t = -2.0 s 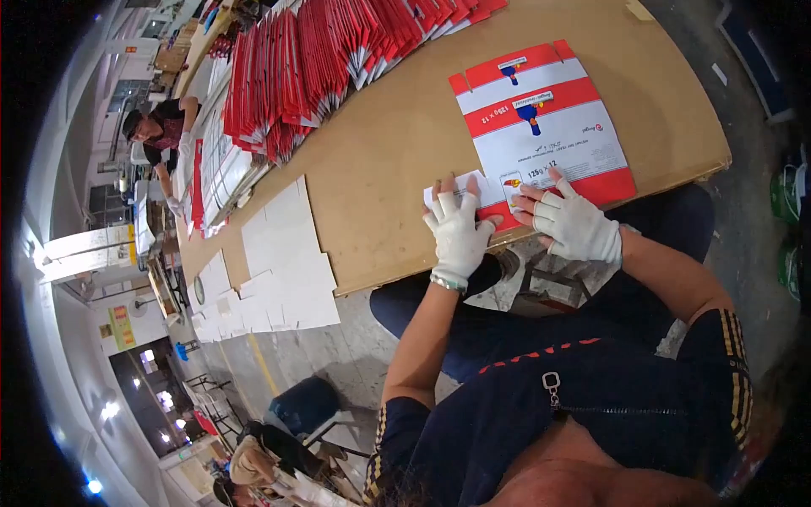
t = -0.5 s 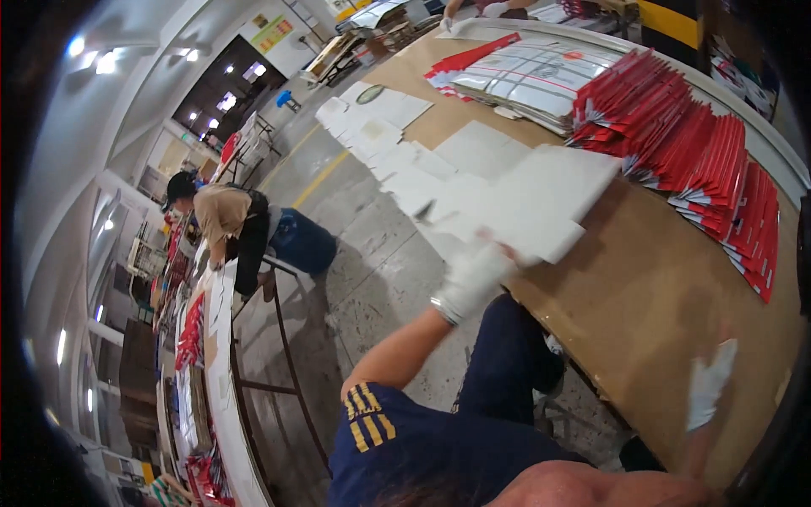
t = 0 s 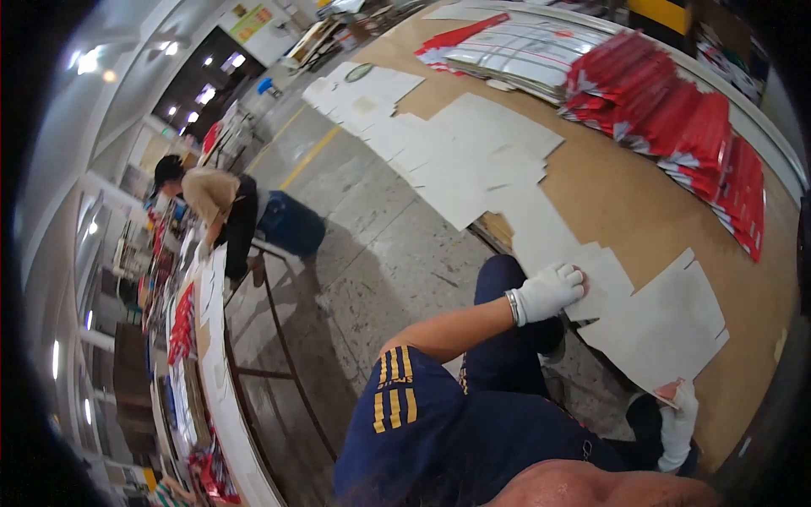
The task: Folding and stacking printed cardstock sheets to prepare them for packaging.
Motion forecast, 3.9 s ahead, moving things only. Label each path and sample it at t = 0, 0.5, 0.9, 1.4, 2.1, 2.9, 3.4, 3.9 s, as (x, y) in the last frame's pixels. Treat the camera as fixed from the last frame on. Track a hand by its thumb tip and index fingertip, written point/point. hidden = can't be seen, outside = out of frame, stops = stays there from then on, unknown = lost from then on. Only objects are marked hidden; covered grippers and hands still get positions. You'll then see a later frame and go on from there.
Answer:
red and white printed cardstock sheet: (627, 311) (661, 339) (666, 337) (675, 362) (683, 321) stops
left hand: (572, 300)/(584, 289) (603, 325)/(620, 312) (627, 369)/(637, 356) (641, 406)/(673, 379) (571, 323)/(598, 309) (581, 343)/(616, 293) (581, 268)/(569, 237) (600, 318)/(632, 293)
right hand: (662, 403)/(662, 396) (650, 430)/(678, 408) (679, 421)/(705, 418) (647, 408)/(652, 393) (690, 392)/(700, 365) (623, 372)/(642, 339) (620, 370)/(640, 339) (644, 358)/(646, 330)

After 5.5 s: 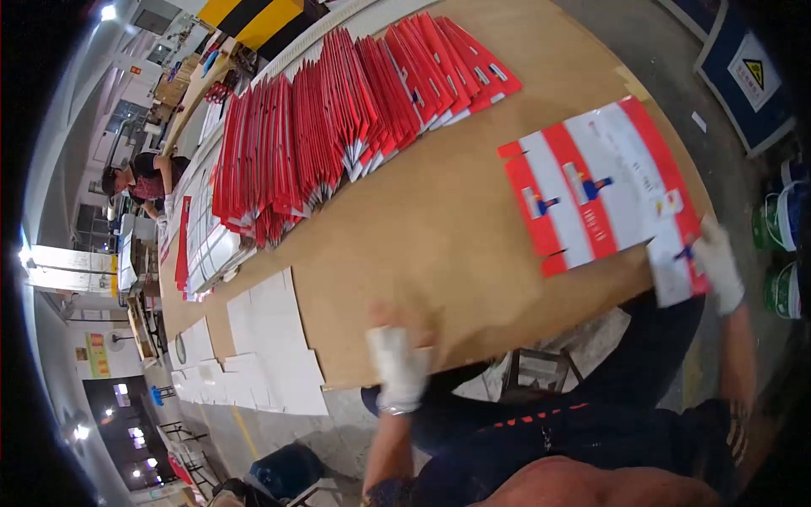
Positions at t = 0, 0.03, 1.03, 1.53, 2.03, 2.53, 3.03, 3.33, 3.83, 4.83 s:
red and white printed cardstock sheet: (606, 190) (609, 179) (483, 62) stops
red and white printed cardstock sheet: (269, 349) (269, 349) (350, 340) (519, 316) (532, 294) (540, 276) (614, 284) (519, 283) (539, 256) (527, 270)
left hand: (422, 335)/(413, 312) (400, 344)/(380, 321) (418, 402)/(408, 385) (452, 362)/(453, 341) (526, 350)/(523, 327) (556, 314)/(545, 274) (577, 347)/(570, 293) (488, 369)/(491, 338) (460, 336)/(449, 318) (420, 325)/(392, 313)
right hand: (690, 242)/(684, 222) (695, 216)/(687, 195) (487, 359)/(463, 350) (635, 311)/(628, 309) (631, 293)/(642, 251) (630, 304)/(661, 276) (625, 286)/(626, 262) (610, 265)/(591, 241) (610, 268)/(592, 240) (550, 327)/(524, 304)

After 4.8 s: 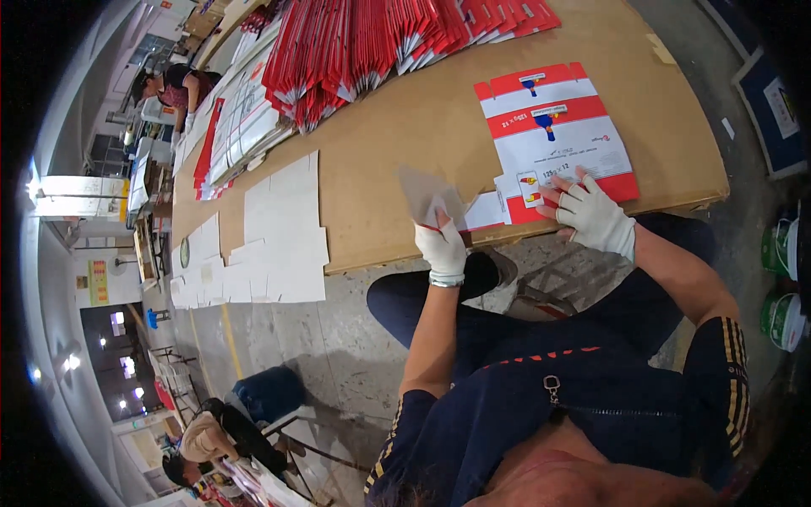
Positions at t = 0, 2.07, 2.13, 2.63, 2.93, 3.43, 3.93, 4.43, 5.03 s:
red and white printed cardstock sheet: (551, 150) (620, 84) (624, 70) (498, 5) outside stops
red and white printed cardstock sheet: (279, 234) (279, 234) (279, 234) (279, 234) (275, 240) (283, 237) (301, 214) (471, 199) (541, 186)
left hand: (442, 208)/(416, 195) (450, 242)/(446, 220) (402, 251)/(383, 224) (326, 298)/(318, 293) (316, 281)/(313, 272) (339, 276)/(322, 264) (340, 268)/(333, 259) (444, 268)/(432, 226) (493, 220)/(487, 205)
right hand: (564, 233)/(543, 203) (693, 181)/(688, 170) (700, 144)/(693, 129) (553, 13)/(551, 9) (593, 89)/(590, 69) (543, 253)/(523, 242) (524, 242)/(503, 218) (585, 223)/(575, 216) (640, 233)/(638, 213)

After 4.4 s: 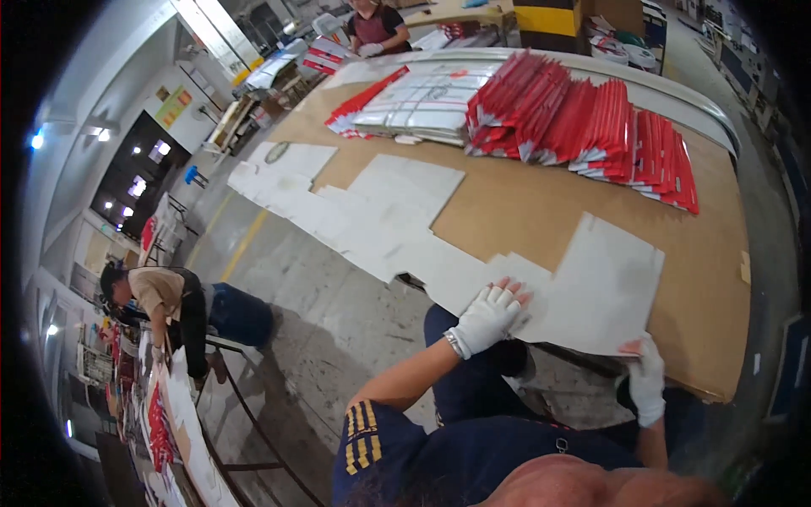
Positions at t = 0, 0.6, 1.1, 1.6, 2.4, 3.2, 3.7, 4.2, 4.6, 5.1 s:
red and white printed cardstock sheet: (570, 294) (619, 318) (625, 305) (657, 339) (637, 294) (647, 301) (652, 300) (659, 297) stops
left hand: (508, 331)/(528, 294) (566, 321)/(571, 307) (603, 338)/(607, 325) (621, 379)/(642, 348) (530, 334)/(540, 326) (500, 323)/(524, 294) (537, 284)/(527, 266) (567, 335)/(588, 304) (565, 337)/(585, 308) (583, 316)/(588, 274)
right hand: (630, 363)/(628, 353) (654, 399)/(662, 382) (665, 370)/(688, 357) (640, 383)/(639, 371) (663, 349)/(664, 322) (599, 371)/(606, 338) (600, 368)/(606, 335) (607, 356)/(600, 333) (603, 362)/(596, 340) (604, 372)/(600, 341)

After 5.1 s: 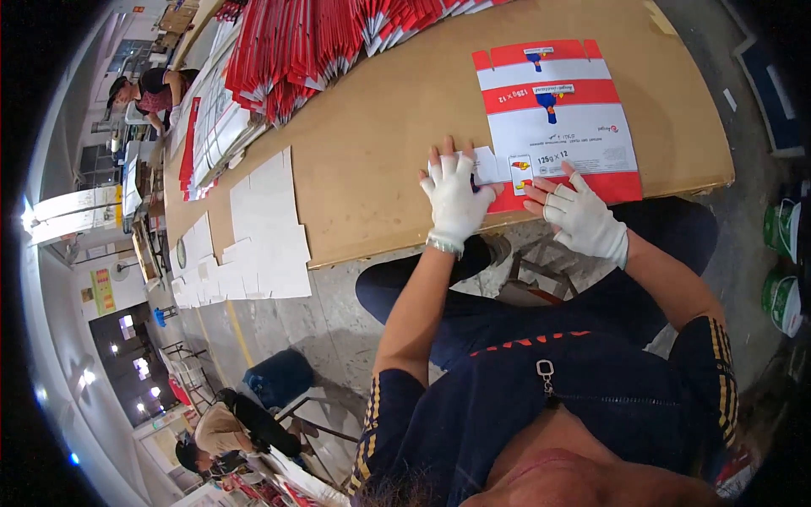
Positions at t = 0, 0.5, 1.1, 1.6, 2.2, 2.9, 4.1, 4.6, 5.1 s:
red and white printed cardstock sheet: (554, 129) (623, 103) outside outside stops
red and white printed cardstock sheet: (264, 231) (264, 231) (264, 231) (335, 215) (519, 163) (532, 136) (531, 136) (535, 124) (534, 134)
left hand: (497, 187)/(468, 145) (487, 229)/(478, 186) (323, 302)/(302, 294) (391, 271)/(390, 262) (467, 218)/(461, 210) (549, 176)/(539, 157) (477, 229)/(473, 217) (491, 199)/(476, 186) (425, 241)/(398, 208)
right hand: (560, 230)/(532, 205) (685, 209)/(680, 188) outside (499, 216)/(470, 195) (654, 180)/(646, 162) (638, 168)/(651, 149) (620, 128)/(599, 112) (612, 157)/(592, 128) (567, 213)/(549, 178)

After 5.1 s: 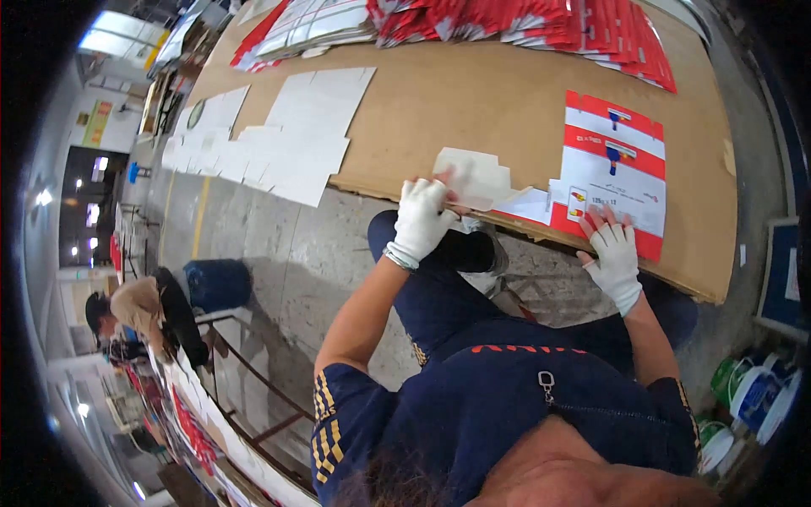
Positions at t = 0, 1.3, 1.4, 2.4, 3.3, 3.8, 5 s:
red and white printed cardstock sheet: (602, 177) (613, 180) (614, 181) (689, 177) (653, 51) stops
red and white printed cardstock sheet: (302, 137) (302, 137) (302, 137) (302, 137) (303, 123) (513, 172) (598, 203)
left hand: (457, 214)/(452, 172) (529, 229)/(536, 190) (529, 229)/(536, 189) (492, 203)/(499, 159) (305, 189)/(306, 178) (463, 245)/(470, 202) (576, 263)/(595, 214)
right hand: (585, 255)/(587, 219) (585, 254)/(571, 229) (585, 255)/(572, 230) (708, 273)/(708, 262) (650, 146)/(647, 134) (584, 249)/(576, 241) (601, 291)/(618, 276)

